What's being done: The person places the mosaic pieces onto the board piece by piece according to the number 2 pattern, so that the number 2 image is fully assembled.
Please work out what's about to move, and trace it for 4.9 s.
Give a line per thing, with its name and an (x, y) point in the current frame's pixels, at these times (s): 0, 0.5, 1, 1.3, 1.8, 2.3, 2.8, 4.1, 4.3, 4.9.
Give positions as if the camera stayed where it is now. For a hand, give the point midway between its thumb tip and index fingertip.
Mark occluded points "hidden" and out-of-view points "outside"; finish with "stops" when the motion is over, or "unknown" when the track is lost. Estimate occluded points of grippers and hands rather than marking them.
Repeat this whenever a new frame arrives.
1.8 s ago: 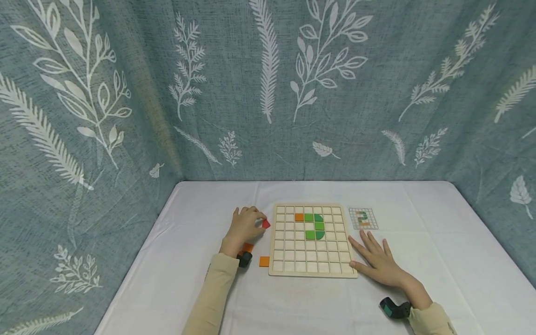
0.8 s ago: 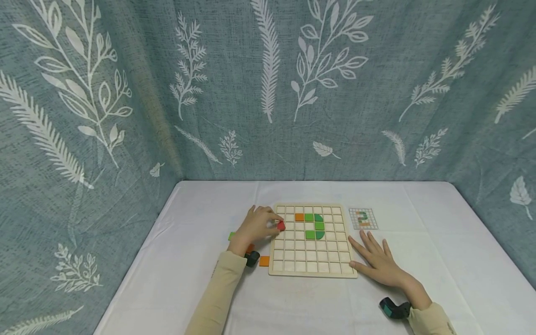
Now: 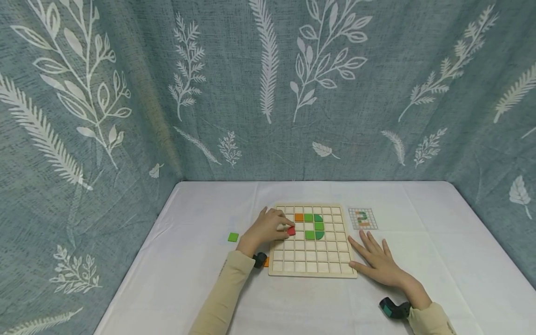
left hand: (282, 229) (286, 230) (285, 230) (286, 230) (289, 233) (288, 232) (279, 231) (245, 228) (241, 230) (228, 234)

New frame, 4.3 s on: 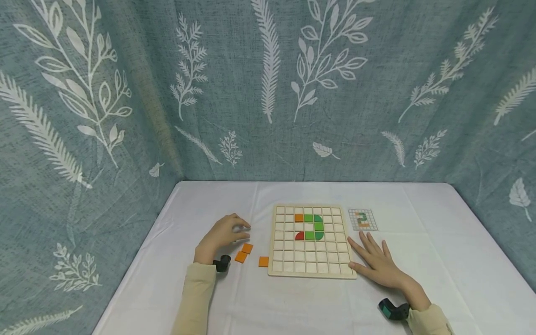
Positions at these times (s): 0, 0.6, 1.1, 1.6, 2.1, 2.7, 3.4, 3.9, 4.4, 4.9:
green square tile: (233, 237) (233, 237) (233, 236) (237, 234) (247, 232) (262, 234) (277, 237) (287, 240) (297, 242) (300, 245)
left hand: (241, 230) (228, 234) (224, 234) (228, 232) (238, 232) (252, 233) (267, 236) (278, 239) (287, 241) (289, 243)

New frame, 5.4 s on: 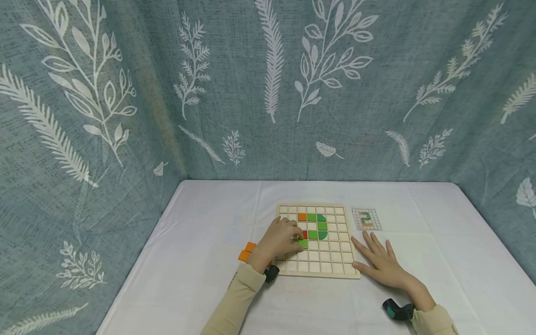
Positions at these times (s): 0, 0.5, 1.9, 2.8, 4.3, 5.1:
left hand: (293, 243) (292, 243) (268, 238) (248, 244) (247, 245) (253, 243)

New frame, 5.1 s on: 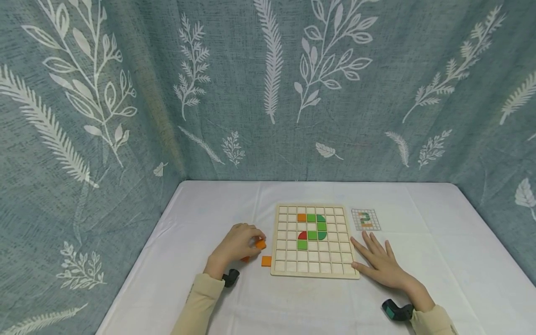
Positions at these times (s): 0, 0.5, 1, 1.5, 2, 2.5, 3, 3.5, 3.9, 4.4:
orange square tile: (260, 245) (269, 245) (279, 247) (289, 249) (297, 253) (303, 255) stops
left hand: (253, 243) (260, 243) (270, 245) (278, 247) (286, 249) (292, 251) (294, 252) (292, 252) (288, 252) (279, 250)

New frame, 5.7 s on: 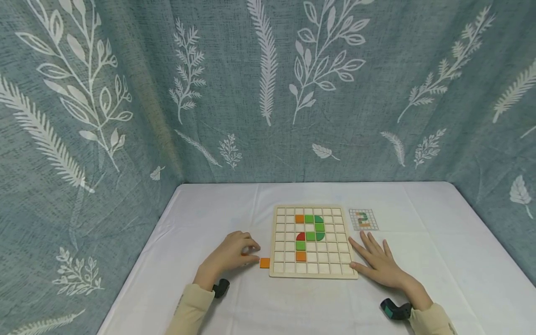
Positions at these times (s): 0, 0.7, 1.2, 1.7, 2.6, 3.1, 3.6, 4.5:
orange square tile: hidden (243, 257) (245, 258) (252, 254) (273, 249) (287, 249) (299, 251) (309, 256)
left hand: (250, 253) (238, 257) (238, 257) (245, 253) (265, 249) (278, 249) (290, 250) (300, 254)

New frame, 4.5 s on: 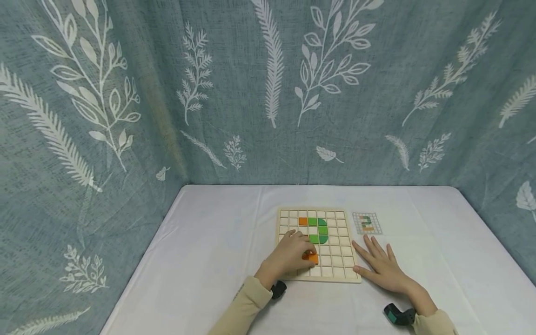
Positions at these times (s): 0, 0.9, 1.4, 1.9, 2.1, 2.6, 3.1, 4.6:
left hand: (304, 256) (306, 257) (303, 257) (295, 253) (290, 252) (278, 250) (268, 253) (256, 260)

